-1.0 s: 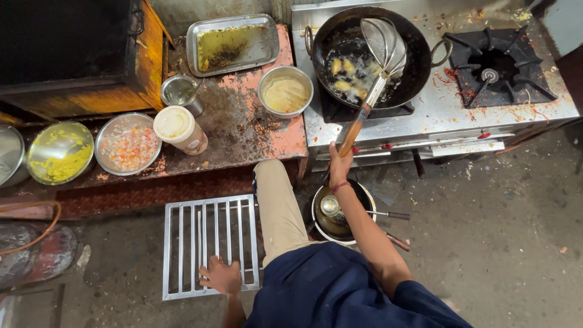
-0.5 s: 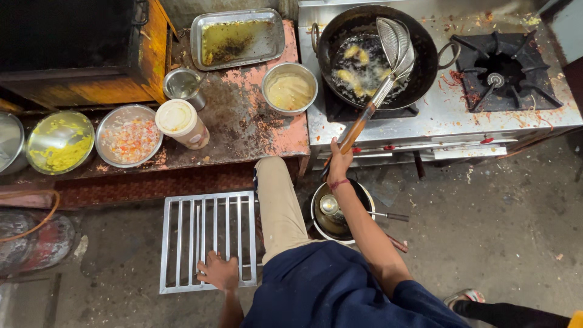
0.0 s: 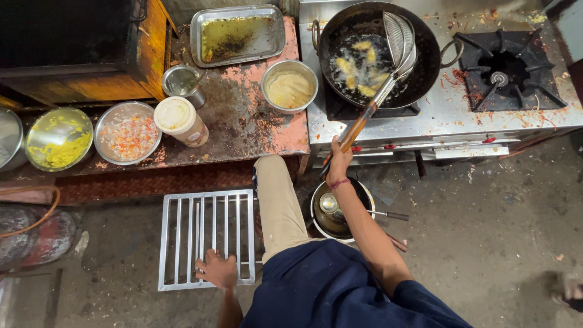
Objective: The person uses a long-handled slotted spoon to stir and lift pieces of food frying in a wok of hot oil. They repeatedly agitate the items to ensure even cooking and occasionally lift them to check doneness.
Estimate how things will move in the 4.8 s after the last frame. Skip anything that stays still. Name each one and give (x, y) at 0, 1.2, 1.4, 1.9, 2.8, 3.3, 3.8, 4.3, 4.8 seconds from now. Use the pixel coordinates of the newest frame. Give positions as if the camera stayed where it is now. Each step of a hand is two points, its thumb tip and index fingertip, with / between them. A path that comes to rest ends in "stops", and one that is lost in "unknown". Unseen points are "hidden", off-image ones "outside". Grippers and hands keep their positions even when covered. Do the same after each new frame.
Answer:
long-handled slotted spoon: (387, 85) (388, 86) (388, 87) (387, 89) (395, 94) (375, 93) (387, 92) (404, 93) (403, 83)
right hand: (335, 136)/(337, 144) (388, 135)/(376, 146) (393, 135)/(382, 148) (398, 136)/(384, 146) (356, 139)/(350, 152) (353, 112)/(344, 127) (371, 123)/(364, 136) (361, 148)/(362, 157) (365, 143)/(368, 152)

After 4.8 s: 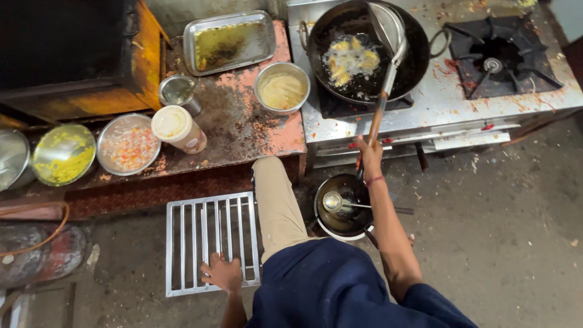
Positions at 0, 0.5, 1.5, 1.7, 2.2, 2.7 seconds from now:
long-handled slotted spoon: (391, 75) (382, 92) (384, 93) (397, 89) (422, 75) (384, 82)
batch of golden fritters: (351, 59) (348, 68) (354, 68) (364, 67) (369, 64) (356, 56)
right hand: (359, 137)/(363, 145) (374, 169)/(383, 172) (369, 168)/(376, 175) (379, 160)/(386, 168) (390, 143)/(397, 150) (355, 144)/(361, 151)

